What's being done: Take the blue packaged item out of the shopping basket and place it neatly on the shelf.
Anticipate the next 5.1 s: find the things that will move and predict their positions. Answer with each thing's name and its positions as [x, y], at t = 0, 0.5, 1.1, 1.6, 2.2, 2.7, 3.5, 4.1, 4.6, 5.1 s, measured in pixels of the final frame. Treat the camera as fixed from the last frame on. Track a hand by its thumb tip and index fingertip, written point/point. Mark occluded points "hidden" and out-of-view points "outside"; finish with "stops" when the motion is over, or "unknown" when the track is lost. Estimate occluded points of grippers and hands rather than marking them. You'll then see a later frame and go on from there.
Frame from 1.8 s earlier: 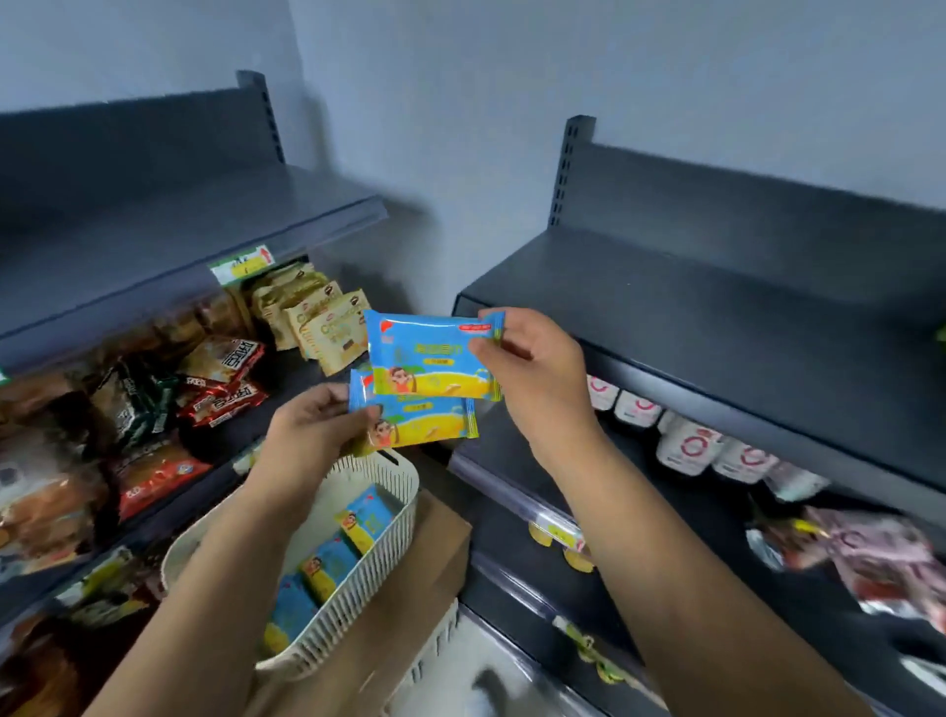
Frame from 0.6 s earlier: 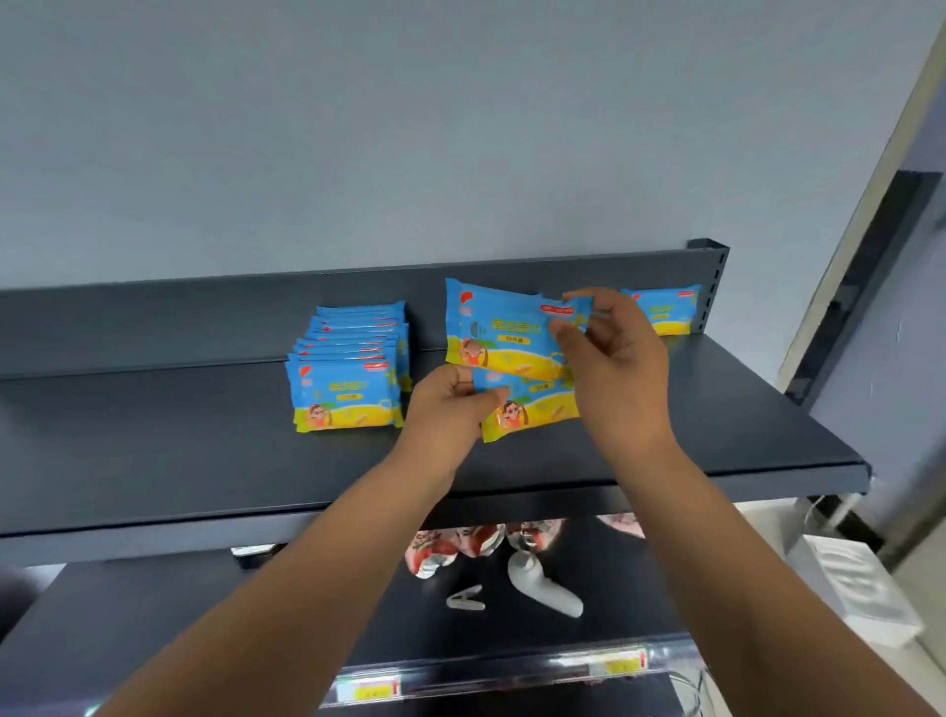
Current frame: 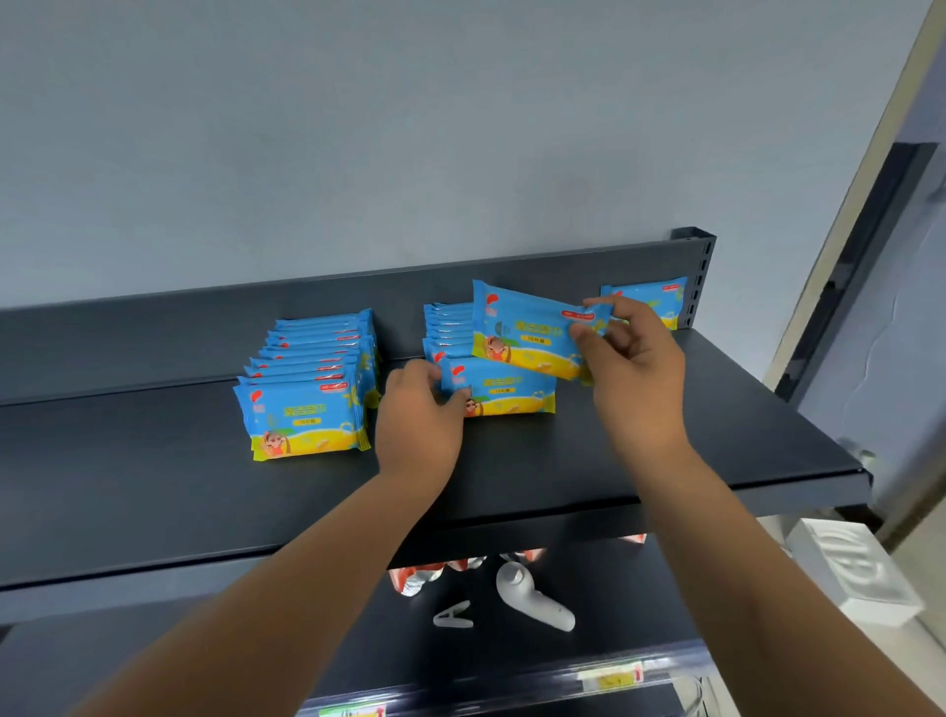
blue and yellow wipes pack: [537, 333] [517, 359] [489, 388] stops
left hand: [460, 387]/[440, 380] [438, 383]/[430, 387] [454, 407]/[432, 391] [427, 389]/[385, 333] outside outside outside outside outside outside
right hand: [582, 328]/[585, 312] [555, 349]/[556, 332] [518, 370]/[548, 333] [459, 377]/[473, 340] outside outside outside outside outside outside

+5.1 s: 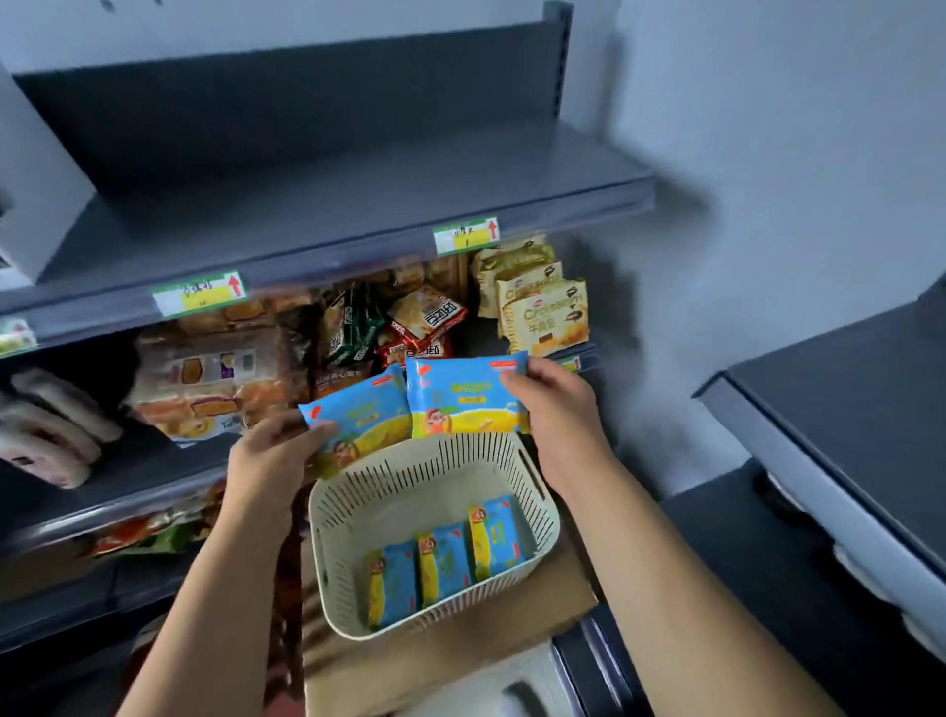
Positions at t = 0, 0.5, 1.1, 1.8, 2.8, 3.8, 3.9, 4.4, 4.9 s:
blue and yellow wipes pack: [359, 420] [430, 486] outside hidden hidden hidden hidden hidden hidden
blue and yellow wipes pack: [467, 395] [574, 455] hidden hidden hidden hidden hidden hidden hidden
left hand: [337, 424]/[322, 417] [408, 451]/[385, 437] outside unknown
right hand: [496, 379]/[497, 370] [635, 441]/[657, 419] unknown

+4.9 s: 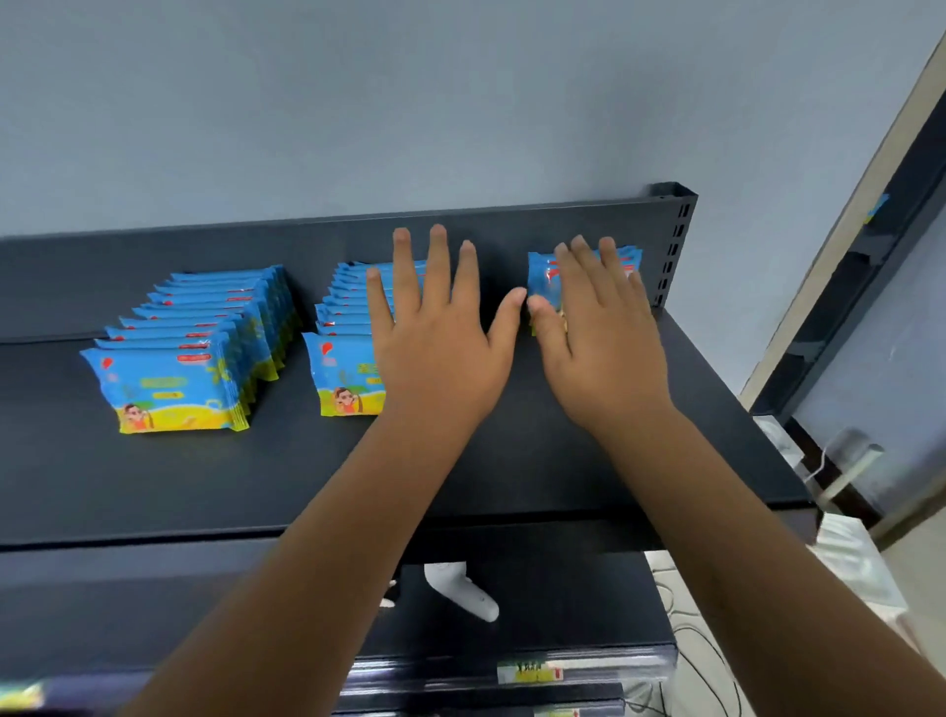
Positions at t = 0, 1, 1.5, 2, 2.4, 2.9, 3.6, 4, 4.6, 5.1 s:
left hand: [509, 293]/[458, 250] outside outside outside outside outside outside outside outside outside
right hand: [542, 294]/[568, 249] outside outside outside outside outside outside outside outside outside/[6, 634]

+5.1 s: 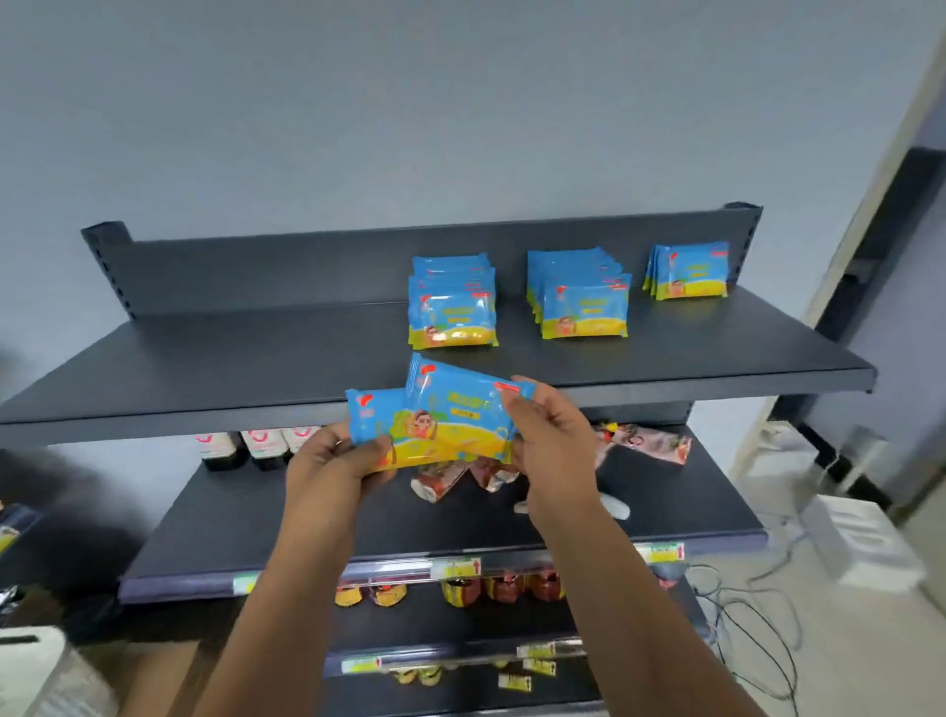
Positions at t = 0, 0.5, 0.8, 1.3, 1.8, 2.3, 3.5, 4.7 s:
blue and yellow wipes pack: [387, 427] [638, 341] [709, 303] [705, 272] [686, 270] hidden hidden hidden
blue and yellow wipes pack: [466, 409] [698, 318] [768, 288] [784, 272] [744, 278] [707, 280] [717, 270] hidden
left hand: [384, 445]/[378, 436] [634, 350]/[627, 341] [716, 311]/[709, 304] [699, 279]/[691, 275] [681, 277]/[662, 274] [686, 264]/[672, 274] [702, 260]/[674, 242] [478, 407]/[413, 401]
right hand: [504, 396]/[504, 388] [743, 306]/[744, 306] [820, 273]/[816, 268] [821, 258]/[821, 253] [776, 259]/[777, 254] [735, 262]/[744, 255] [737, 273]/[764, 255] [495, 402]/[476, 364]

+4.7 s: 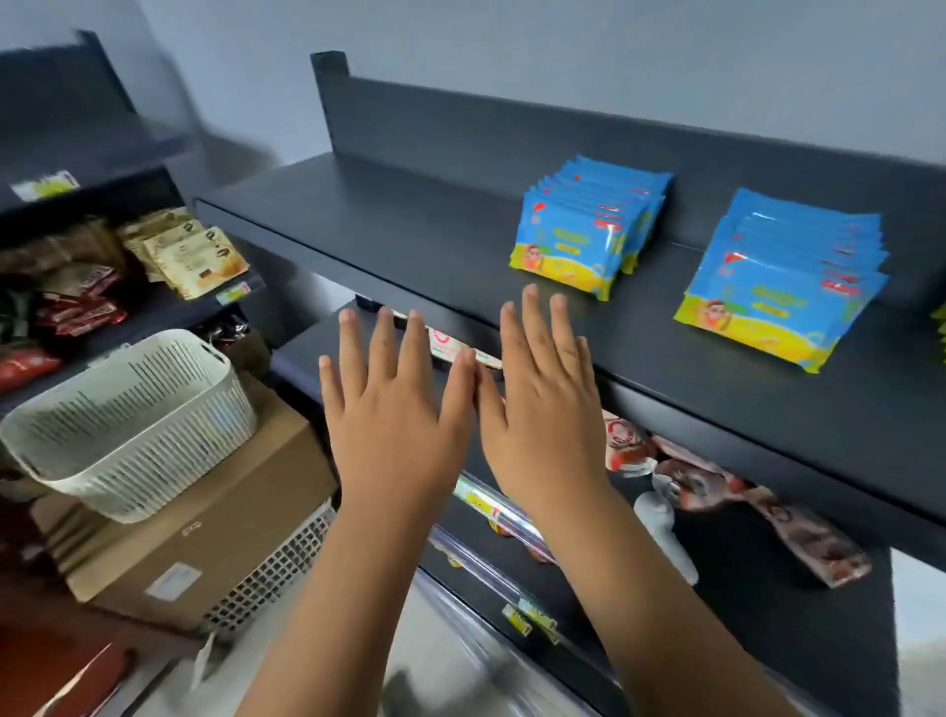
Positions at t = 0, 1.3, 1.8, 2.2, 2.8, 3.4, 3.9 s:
blue and yellow wipes pack: hidden hidden [104, 440] [120, 473] [98, 436] outside [67, 287]
blue and yellow wipes pack: hidden [188, 411] [188, 411] [195, 413] [178, 399] [78, 259] [132, 229]
left hand: [462, 355]/[413, 314] [59, 349]/[45, 349] [101, 411]/[97, 418] [124, 467]/[102, 471] [92, 436]/[74, 440] outside [79, 308]/[71, 288]
right hand: [483, 359]/[513, 306] [91, 328]/[122, 322] [170, 386]/[193, 389] [201, 414]/[213, 413] [194, 394]/[195, 387] [115, 259]/[90, 245] [178, 231]/[159, 211]

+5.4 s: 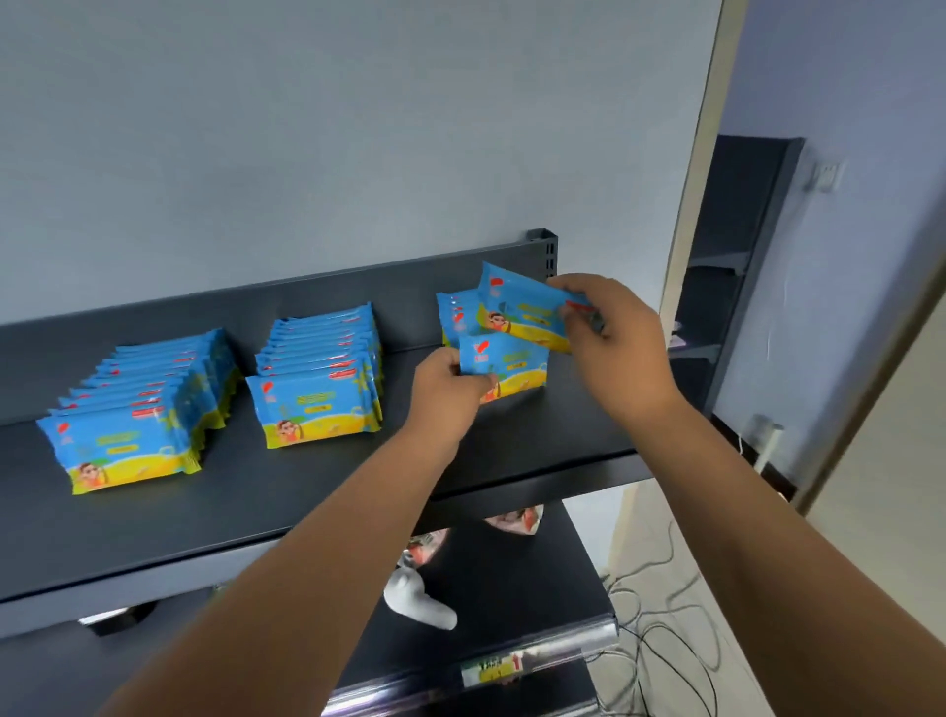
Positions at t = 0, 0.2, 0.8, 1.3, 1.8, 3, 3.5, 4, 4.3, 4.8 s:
blue and yellow wipes pack: [504, 364] [503, 356] [485, 342] hidden hidden hidden hidden hidden hidden hidden
blue and yellow wipes pack: [532, 309] [553, 307] [520, 311] [490, 343] [491, 341] [451, 357] hidden hidden hidden hidden
left hand: [491, 380]/[480, 364] [485, 370]/[472, 354] [465, 356]/[453, 345] [471, 364]/[465, 337] [465, 366]/[465, 339] [248, 462]/[204, 431] outside outside outside outside
right hand: [575, 310]/[552, 282] [592, 307]/[574, 282] [556, 305]/[538, 287] [520, 333]/[513, 306] [507, 333]/[522, 328] [279, 455]/[297, 398] outside outside outside outside

